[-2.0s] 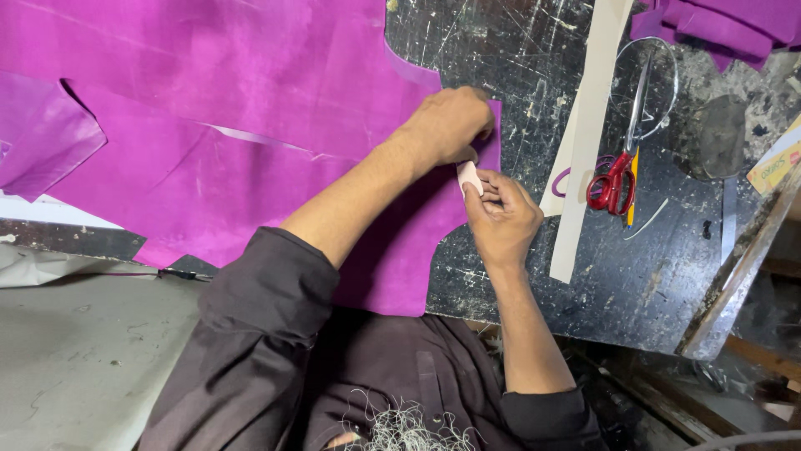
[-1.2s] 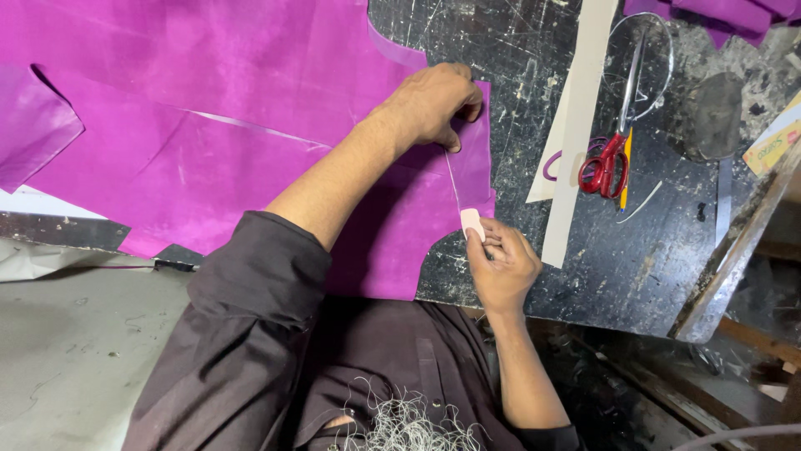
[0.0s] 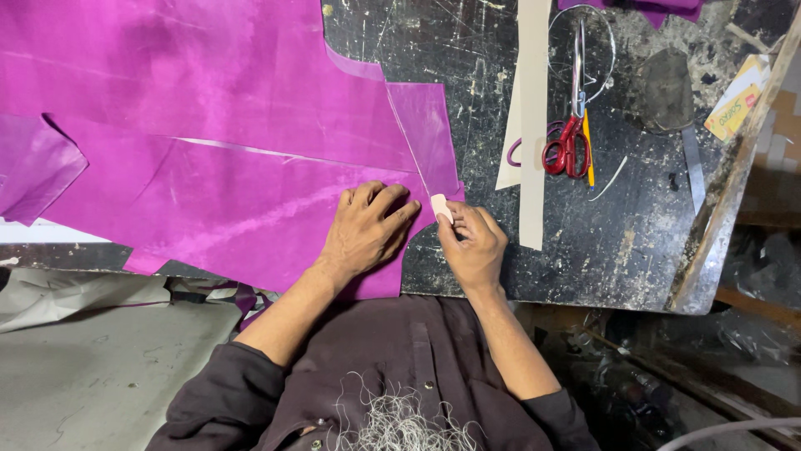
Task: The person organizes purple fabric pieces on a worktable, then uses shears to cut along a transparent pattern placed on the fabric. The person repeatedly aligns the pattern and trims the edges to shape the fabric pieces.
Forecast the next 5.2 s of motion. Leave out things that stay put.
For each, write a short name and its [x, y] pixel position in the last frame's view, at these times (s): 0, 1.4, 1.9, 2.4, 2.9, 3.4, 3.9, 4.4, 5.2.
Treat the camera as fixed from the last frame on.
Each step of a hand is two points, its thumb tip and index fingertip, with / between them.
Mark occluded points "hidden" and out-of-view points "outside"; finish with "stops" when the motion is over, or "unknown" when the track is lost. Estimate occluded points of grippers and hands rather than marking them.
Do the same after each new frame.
pale pink tailor's chalk: [442, 208] [539, 211] stops
red-handled shears: [573, 123] [581, 124] [479, 358] [458, 317] [456, 314] [470, 292] [488, 247] [447, 253] [461, 266]
narrow purple fabric panel: [244, 215] [254, 225] [256, 232] [242, 219] stops
left hand: [405, 224]/[416, 201] [404, 260]/[415, 239] [414, 267]/[426, 244] [414, 270]/[429, 249] [413, 271]/[426, 249] [394, 212]/[403, 190] [398, 147]/[412, 130] [376, 176]/[388, 156] [380, 167]/[386, 158]
right hand: [441, 217]/[447, 203] [562, 134]/[566, 150] [484, 372]/[485, 379] [444, 333]/[459, 344] [440, 327]/[458, 346] [453, 305]/[461, 321] [461, 265]/[472, 278] [439, 281]/[454, 294] [462, 295]/[468, 307]

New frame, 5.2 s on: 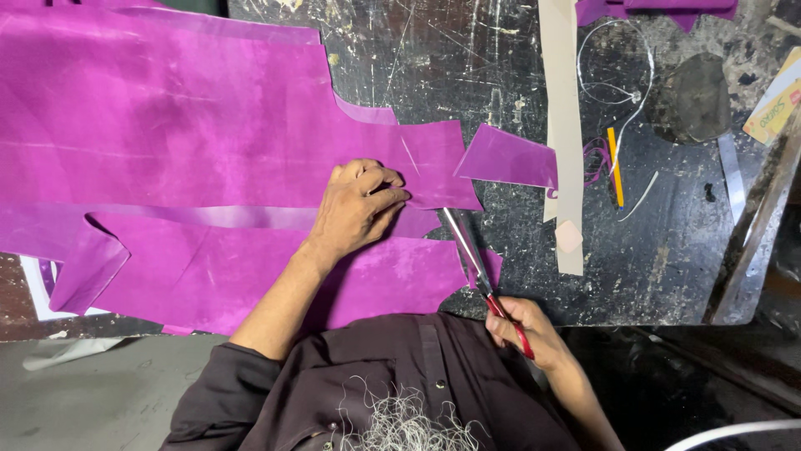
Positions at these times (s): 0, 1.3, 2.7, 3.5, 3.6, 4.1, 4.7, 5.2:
red-handled shears: [487, 294] [630, 223] stops
narrow purple fabric panel: [257, 273] [257, 273] [257, 273] [257, 273] [257, 273] [257, 273] [273, 285] [271, 286]
glossy purple trapezoid piece: [507, 158] [477, 147] [441, 168] [440, 174] [440, 175] [440, 174] [441, 168] [441, 168]
left hand: [398, 206]/[403, 197] [396, 214]/[403, 198] [404, 143]/[402, 128] [400, 138]/[395, 131] [401, 138]/[395, 131] [388, 161]/[384, 139] [326, 268]/[320, 253] [306, 271]/[291, 250]
right hand: [489, 321]/[496, 331] [501, 155]/[501, 151] [449, 172]/[462, 169] [456, 194]/[472, 194] [456, 195]/[472, 195] [461, 190]/[473, 195] [480, 225]/[487, 225] [448, 265]/[464, 249]

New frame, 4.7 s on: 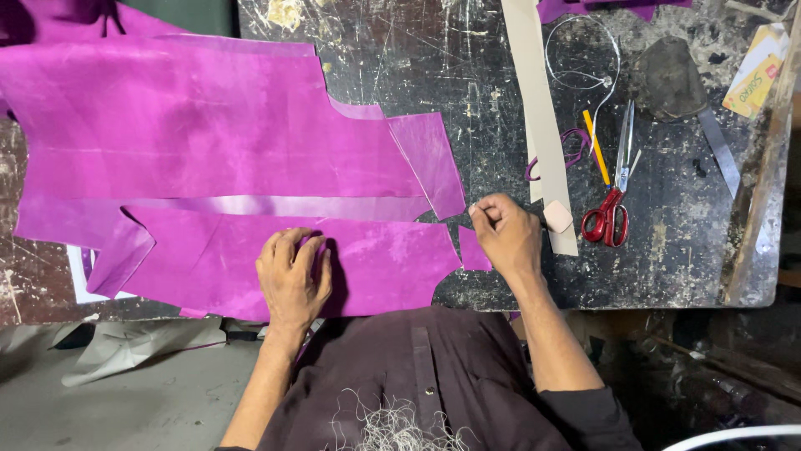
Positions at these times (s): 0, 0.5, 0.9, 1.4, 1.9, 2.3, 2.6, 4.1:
glossy purple trapezoid piece: [429, 159] [429, 159] [429, 159] [429, 159] [429, 159] [429, 159] [429, 159] [443, 177]
left hand: [326, 252]/[320, 237] [309, 257]/[295, 237] [315, 262]/[301, 235] [310, 257]/[293, 226] [306, 248]/[289, 216] [304, 248]/[286, 217] [305, 242]/[286, 213] [447, 218]/[455, 160]
right hand: [472, 210]/[479, 212] [443, 251]/[458, 236] [445, 251]/[458, 236] [435, 244]/[442, 237] [432, 229]/[450, 219] [432, 224]/[452, 219] [456, 217]/[467, 217] [460, 216]/[469, 221]

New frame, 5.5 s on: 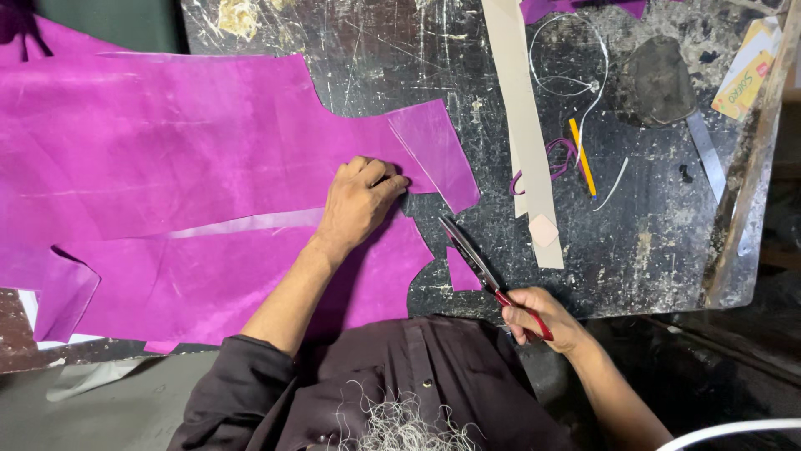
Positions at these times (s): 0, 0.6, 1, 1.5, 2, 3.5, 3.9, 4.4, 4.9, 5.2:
red-handled shears: [498, 293] [486, 245] [486, 246] [472, 231] [459, 219] [543, 150] stops
narrow purple fabric panel: [244, 282] [244, 282] [244, 282] [244, 282] [244, 282] [262, 280] [273, 291] [267, 275] [330, 200] [164, 204]
wide purple fabric panel: [194, 144] [194, 144] [194, 144] [194, 144] [194, 144] [194, 144] [194, 144] [172, 142] [310, 153] [171, 218]
left hand: [400, 193]/[406, 182] [402, 196]/[406, 184] [402, 195]/[407, 185] [400, 196]/[407, 185] [401, 198]/[406, 186] [307, 227]/[306, 215] [238, 259]/[224, 241] [198, 251]/[192, 225] [175, 218]/[172, 209] outside
right hand: [506, 310]/[518, 326] [483, 261]/[499, 276] [477, 268]/[499, 278] [462, 247]/[483, 259] [447, 237]/[469, 250] [402, 218]/[406, 212] [416, 208]/[413, 201] [408, 182]/[402, 179] [499, 104]/[499, 93] [538, 136]/[509, 143]

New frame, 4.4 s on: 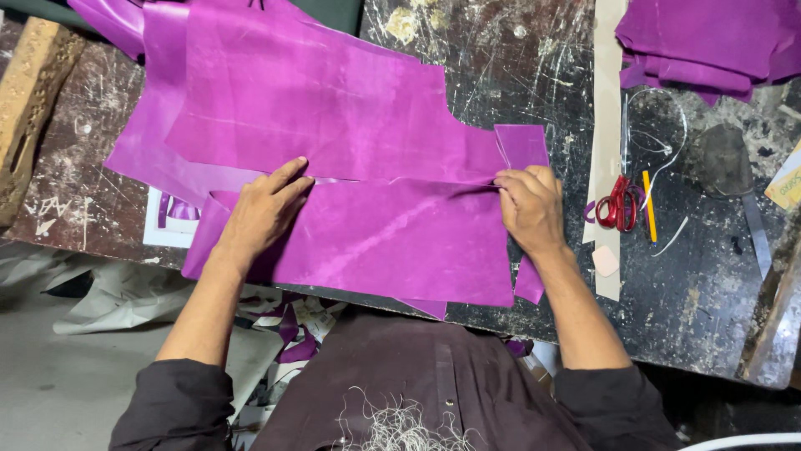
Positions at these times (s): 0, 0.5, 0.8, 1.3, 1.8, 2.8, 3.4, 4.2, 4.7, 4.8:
narrow purple fabric panel: [357, 238] [460, 174] [356, 132] [353, 187] [352, 173] stops
wide purple fabric panel: [325, 106] [454, 132] [352, 144] [485, 150] stops
left hand: [304, 202]/[310, 178] [308, 165]/[310, 156] [198, 133]/[197, 130] [343, 269]/[336, 228] [351, 235]/[341, 193] [339, 248]/[331, 210] [346, 251]/[339, 212] stops
right hand: [503, 188]/[500, 184] [647, 112]/[653, 102] [665, 147]/[645, 145] [549, 269]/[528, 246] [539, 262]/[516, 239] [562, 275]/[543, 234] [550, 278]/[531, 249] [544, 272]/[526, 252] stops

